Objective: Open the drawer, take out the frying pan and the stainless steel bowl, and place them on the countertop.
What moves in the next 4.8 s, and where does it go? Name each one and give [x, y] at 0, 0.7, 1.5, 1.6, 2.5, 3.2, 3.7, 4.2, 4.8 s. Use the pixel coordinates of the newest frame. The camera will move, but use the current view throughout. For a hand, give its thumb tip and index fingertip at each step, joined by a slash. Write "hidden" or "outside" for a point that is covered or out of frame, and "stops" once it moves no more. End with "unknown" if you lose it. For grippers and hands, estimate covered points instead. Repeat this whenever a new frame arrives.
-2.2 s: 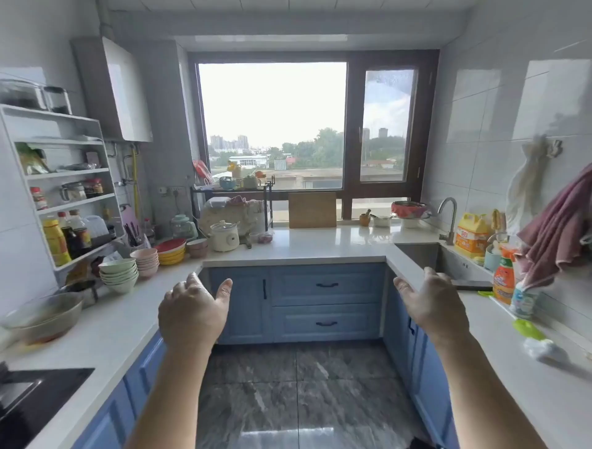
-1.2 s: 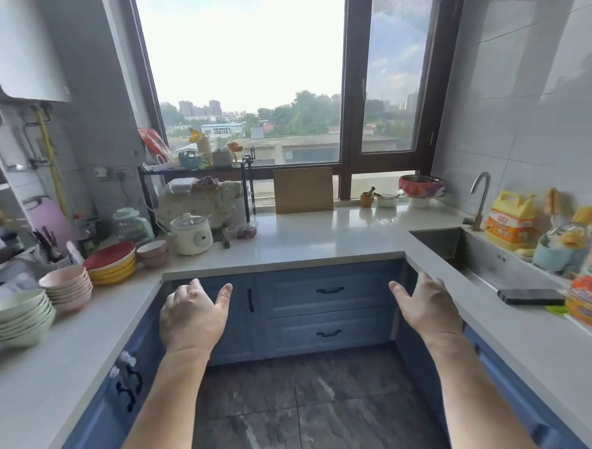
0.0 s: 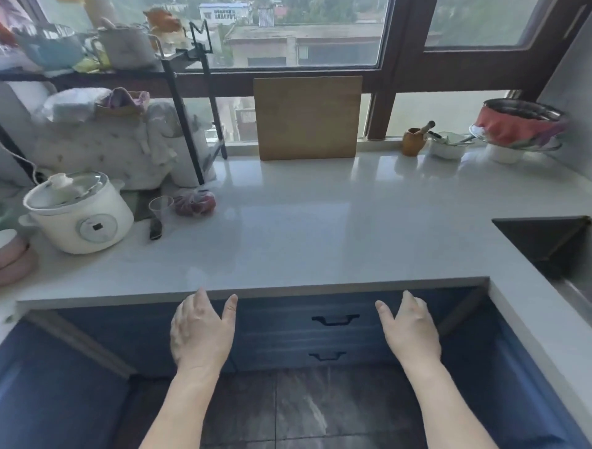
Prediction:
blue drawer with wire rack: [333, 317] [332, 318] [336, 326] [336, 327] [346, 366] [388, 439] stops
black frying pan: hidden hidden hidden hidden [400, 331] [400, 331] [400, 331] [400, 331] [413, 354]
left hand: [231, 295]/[200, 293] [245, 309]/[224, 303] [263, 317]/[237, 306] [263, 316]/[236, 305] [265, 353]/[217, 349] [258, 425]/[205, 419] [256, 448]/[204, 441] [372, 375]/[337, 337] [378, 362]/[374, 317]
right hand: [383, 300]/[406, 296] [326, 321]/[338, 318] [326, 341]/[335, 332] [326, 341]/[336, 332] [401, 332]/[442, 322] [422, 398]/[469, 382] [434, 416]/[467, 422] [434, 398]/[474, 380] [441, 405]/[459, 362]

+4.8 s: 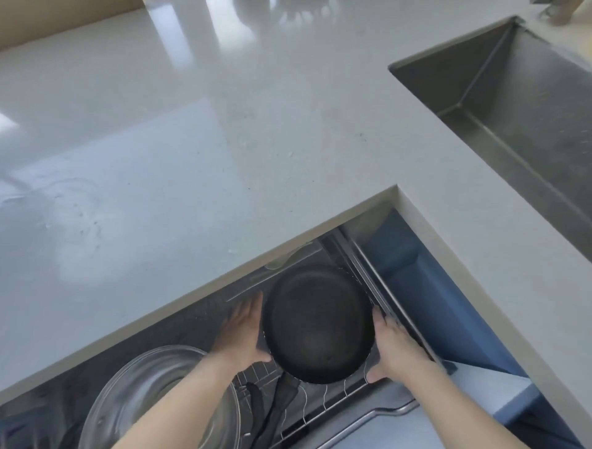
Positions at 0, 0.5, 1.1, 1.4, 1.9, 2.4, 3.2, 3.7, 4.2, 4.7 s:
black frying pan: [318, 324] [316, 325] [316, 320] [317, 317] [312, 331] [361, 364] [286, 200] [302, 168] [310, 148] [308, 110]
left hand: [275, 355]/[258, 288] [275, 358]/[269, 283] [272, 357]/[272, 280] [265, 353]/[277, 279] [243, 399]/[247, 296] outside/[272, 343] [178, 247]/[205, 167] [209, 178]/[239, 115] [215, 146]/[222, 102] [142, 344]/[123, 283]
right hand: [363, 378]/[377, 302] [362, 368]/[374, 295] [358, 368]/[364, 287] [364, 369]/[361, 287] [377, 408]/[366, 292] outside/[461, 353] [343, 275]/[348, 170] [340, 222]/[359, 142] [334, 197]/[366, 138] [309, 292]/[352, 222]

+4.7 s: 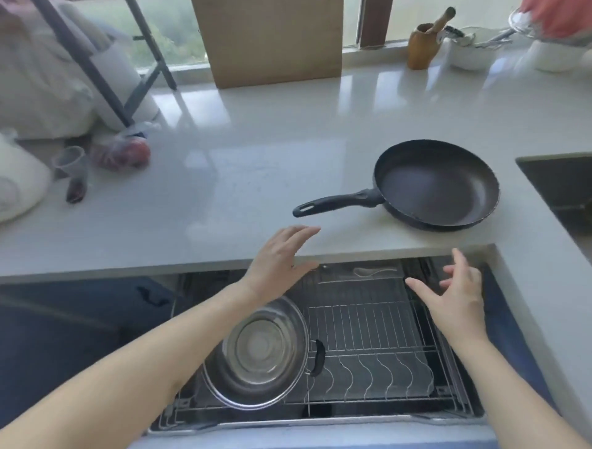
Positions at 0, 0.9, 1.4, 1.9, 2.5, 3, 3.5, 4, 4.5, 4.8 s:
stainless steel bowl with black handles: [256, 350] [265, 341] [267, 342] [298, 332] [327, 353] [215, 228] [223, 180] [230, 166] stops
left hand: [315, 261]/[317, 227] [213, 389]/[195, 328] [216, 392]/[211, 329] [227, 386]/[231, 311] [233, 432]/[240, 329] [126, 301]/[133, 216] [163, 218]/[174, 171] [176, 197]/[182, 153] [194, 249]/[170, 206] [205, 434]/[172, 380]
right hand: [410, 280]/[454, 250] [305, 382]/[307, 316] [304, 379]/[296, 316] [354, 385]/[338, 308] outside/[398, 324] [290, 274]/[263, 209] [278, 196]/[263, 165] [278, 187]/[276, 157] [310, 229]/[343, 174] [393, 420]/[435, 351]

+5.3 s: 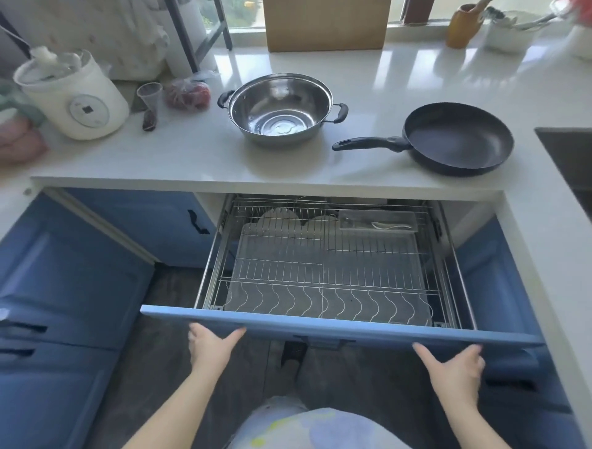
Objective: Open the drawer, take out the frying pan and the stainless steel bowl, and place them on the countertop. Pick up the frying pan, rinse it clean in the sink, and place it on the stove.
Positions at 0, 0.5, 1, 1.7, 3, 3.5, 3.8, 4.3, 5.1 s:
blue drawer with wire rack: [326, 287] [329, 273] [332, 243] [327, 228] [364, 193] hidden hidden hidden hidden
black frying pan: [458, 138] [458, 138] [458, 138] [458, 138] [458, 138] [447, 152] [474, 149] outside outside
left hand: [243, 328]/[190, 327] [251, 287]/[201, 288] [255, 233]/[211, 231] [265, 203]/[228, 198] [424, 148]/[409, 110] [419, 151]/[426, 115] [440, 144]/[452, 113] outside outside
right hand: [415, 346]/[467, 349] [408, 298]/[462, 299] [401, 239]/[451, 238] [389, 203]/[431, 202] [484, 172]/[542, 150] [479, 168]/[523, 132] [503, 165]/[557, 134] outside outside

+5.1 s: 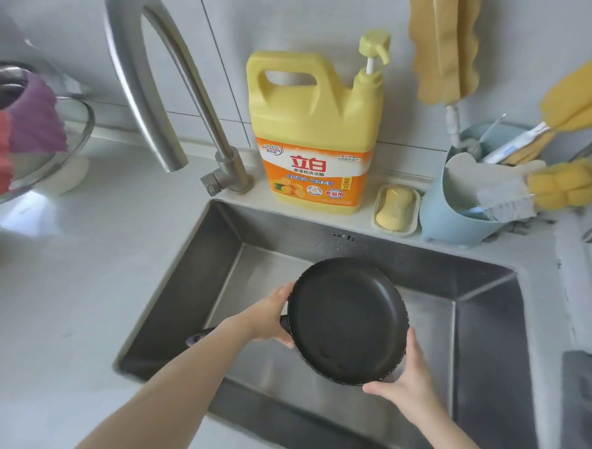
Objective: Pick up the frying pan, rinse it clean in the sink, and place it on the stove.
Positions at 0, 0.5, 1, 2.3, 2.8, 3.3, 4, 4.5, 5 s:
black frying pan: [348, 320] [323, 326] [317, 324] [317, 322] [309, 315] [286, 303] [263, 296] [274, 237] [353, 230]
left hand: [293, 348]/[303, 283] [274, 356]/[285, 298] [263, 255]/[233, 233] [263, 362]/[259, 305] [259, 346]/[263, 288] [225, 332]/[238, 264] [178, 341]/[214, 266] [230, 297]/[170, 210] [278, 275]/[201, 199]
right hand: [361, 395]/[406, 320] [334, 386]/[376, 325] [326, 378]/[376, 321] [340, 374]/[373, 308] [341, 368]/[355, 295] [326, 376]/[347, 290] [317, 365]/[326, 270] [322, 316]/[368, 209] [408, 292]/[467, 215]

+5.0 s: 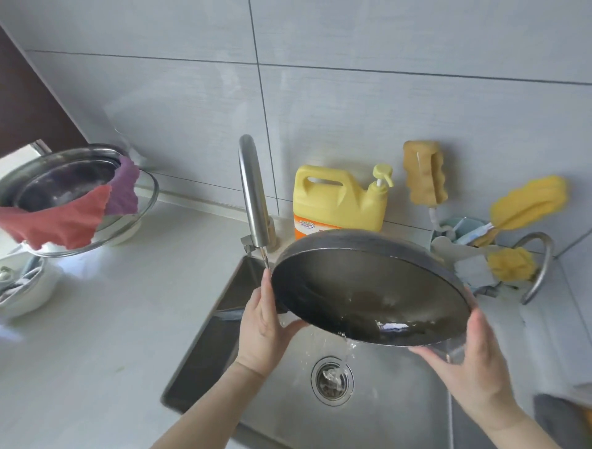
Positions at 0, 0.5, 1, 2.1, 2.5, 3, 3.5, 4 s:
black frying pan: [372, 289] [371, 292] [267, 348] [285, 331] [319, 299] [391, 272] [348, 296] [276, 358]
left hand: [312, 321]/[266, 262] [319, 338]/[272, 267] [197, 366]/[222, 315] [226, 363]/[241, 282] [275, 330]/[243, 268] [295, 298]/[252, 273] [298, 340]/[265, 266] [212, 373]/[242, 317]
right hand: [411, 334]/[445, 283] [404, 340]/[455, 267] [314, 401]/[311, 330] [327, 407]/[344, 311] [352, 360]/[390, 281] [433, 308]/[494, 285] [394, 366]/[427, 279] [327, 418]/[325, 338]

